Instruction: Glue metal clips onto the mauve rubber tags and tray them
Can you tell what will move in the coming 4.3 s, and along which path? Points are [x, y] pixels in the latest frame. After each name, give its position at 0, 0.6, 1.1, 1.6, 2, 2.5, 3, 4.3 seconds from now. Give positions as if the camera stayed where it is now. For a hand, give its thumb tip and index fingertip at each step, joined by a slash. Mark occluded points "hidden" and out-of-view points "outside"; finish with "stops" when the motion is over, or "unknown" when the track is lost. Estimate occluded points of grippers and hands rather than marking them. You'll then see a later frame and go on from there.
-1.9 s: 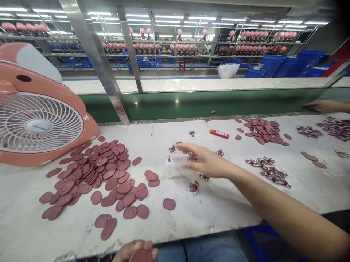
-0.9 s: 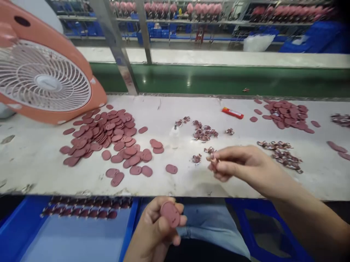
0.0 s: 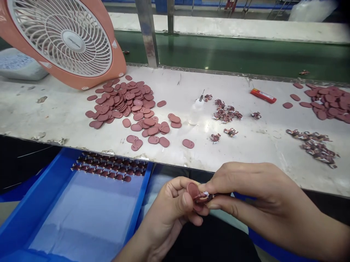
mauve oval tag: [194, 194] [194, 194] [193, 197] [191, 203] [183, 191] [175, 190] [176, 169] [133, 183]
small brown and silver clip: [204, 196] [202, 204] [201, 213] [197, 224] [185, 203] [175, 195] [165, 183] [125, 183]
left hand: [192, 193]/[195, 201] [193, 197]/[195, 201] [193, 208]/[196, 206] [194, 219]/[195, 206] [181, 194]/[186, 196] [171, 187]/[182, 189] [154, 189]/[164, 177] [134, 181]/[131, 183]
right hand: [210, 199]/[205, 206] [213, 207]/[207, 219] [213, 216]/[196, 216] [209, 219]/[195, 218] [200, 204]/[188, 212] [191, 197]/[178, 194] [185, 184]/[177, 177] [183, 201]/[168, 199]

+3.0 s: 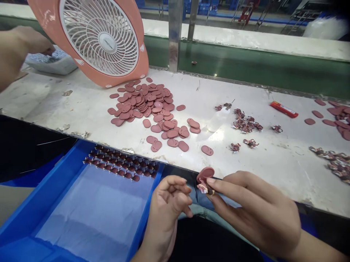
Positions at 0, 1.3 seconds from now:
mauve oval tag: [206, 175] [142, 182]
small brown and silver clip: [205, 188] [136, 182]
left hand: [185, 193]/[188, 181] [143, 180]/[139, 181]
right hand: [214, 190]/[209, 183] [205, 208]/[192, 204]

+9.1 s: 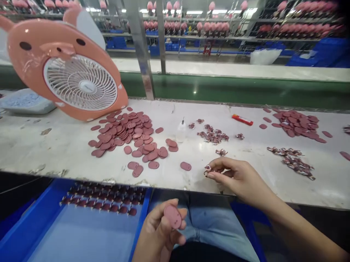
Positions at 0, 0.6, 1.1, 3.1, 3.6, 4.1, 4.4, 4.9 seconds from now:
mauve oval tag: [172, 216] [178, 225] [176, 224] hidden [159, 238] [161, 240] [157, 236] [149, 208]
small brown and silver clip: [208, 170] [188, 220] [184, 224] [165, 257] [167, 248] [167, 242] [162, 239] [143, 222]
left hand: [172, 216]/[174, 204] [180, 219]/[191, 220] [178, 217]/[191, 218] [169, 235]/[184, 220] [173, 224]/[183, 219] [168, 225]/[182, 232] [164, 221]/[181, 227] [162, 226]/[158, 222]
right hand: [206, 172]/[207, 173] [193, 225]/[188, 225] [193, 228]/[183, 230] unknown

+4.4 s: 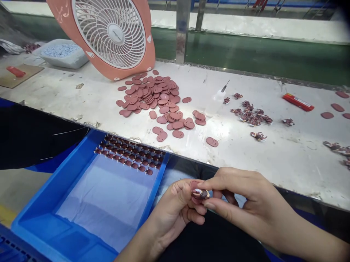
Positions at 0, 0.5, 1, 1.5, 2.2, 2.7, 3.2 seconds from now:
mauve oval tag: [196, 191] [185, 165] [137, 170] [152, 174] [153, 169] stops
mauve oval tag: [212, 142] [212, 142] [212, 142] [212, 142] [212, 142] [211, 157] [209, 177]
small brown and silver clip: [201, 194] [178, 175] [133, 171] [146, 174] [149, 168] stops
clear glue bottle with needle tip: [217, 101] [217, 101] [217, 101] [217, 101] [217, 101] [214, 102] [240, 170]
left hand: [190, 182]/[205, 191] [188, 185]/[180, 182] [147, 170]/[145, 172] [153, 174]/[151, 175] [148, 170]/[147, 169] [226, 167]/[225, 147] [208, 179]/[223, 189]
right hand: [209, 198]/[196, 193] [194, 183]/[187, 176] [191, 193]/[181, 191] [198, 191]/[191, 188] [216, 179]/[210, 175] [209, 100]/[212, 95] [227, 175]/[220, 171]

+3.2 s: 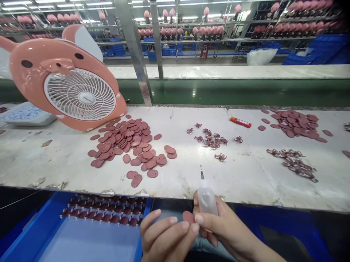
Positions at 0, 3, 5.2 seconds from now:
mauve oval tag: [188, 218] [177, 231] hidden
clear glue bottle with needle tip: [207, 205] hidden [189, 159]
left hand: [185, 222]/[197, 231] [173, 235]/[177, 218] unknown

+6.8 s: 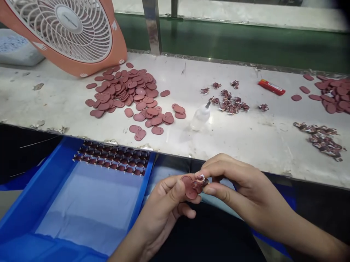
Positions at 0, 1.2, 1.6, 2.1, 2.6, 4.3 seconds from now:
mauve oval tag: [189, 187] [184, 184] [182, 183] [180, 183] [177, 187] [72, 170]
small brown and silver clip: [201, 182] [191, 190] [187, 193] [185, 190] [184, 190] [66, 171]
left hand: [187, 177]/[196, 193] [184, 178]/[193, 180] [183, 177]/[192, 182] [181, 178]/[189, 183] [174, 181]/[185, 189] [72, 169]/[66, 171]
right hand: [204, 185]/[197, 185] [198, 191]/[192, 195] [193, 192]/[194, 202] [192, 191]/[185, 193] [191, 195]/[177, 186] unknown

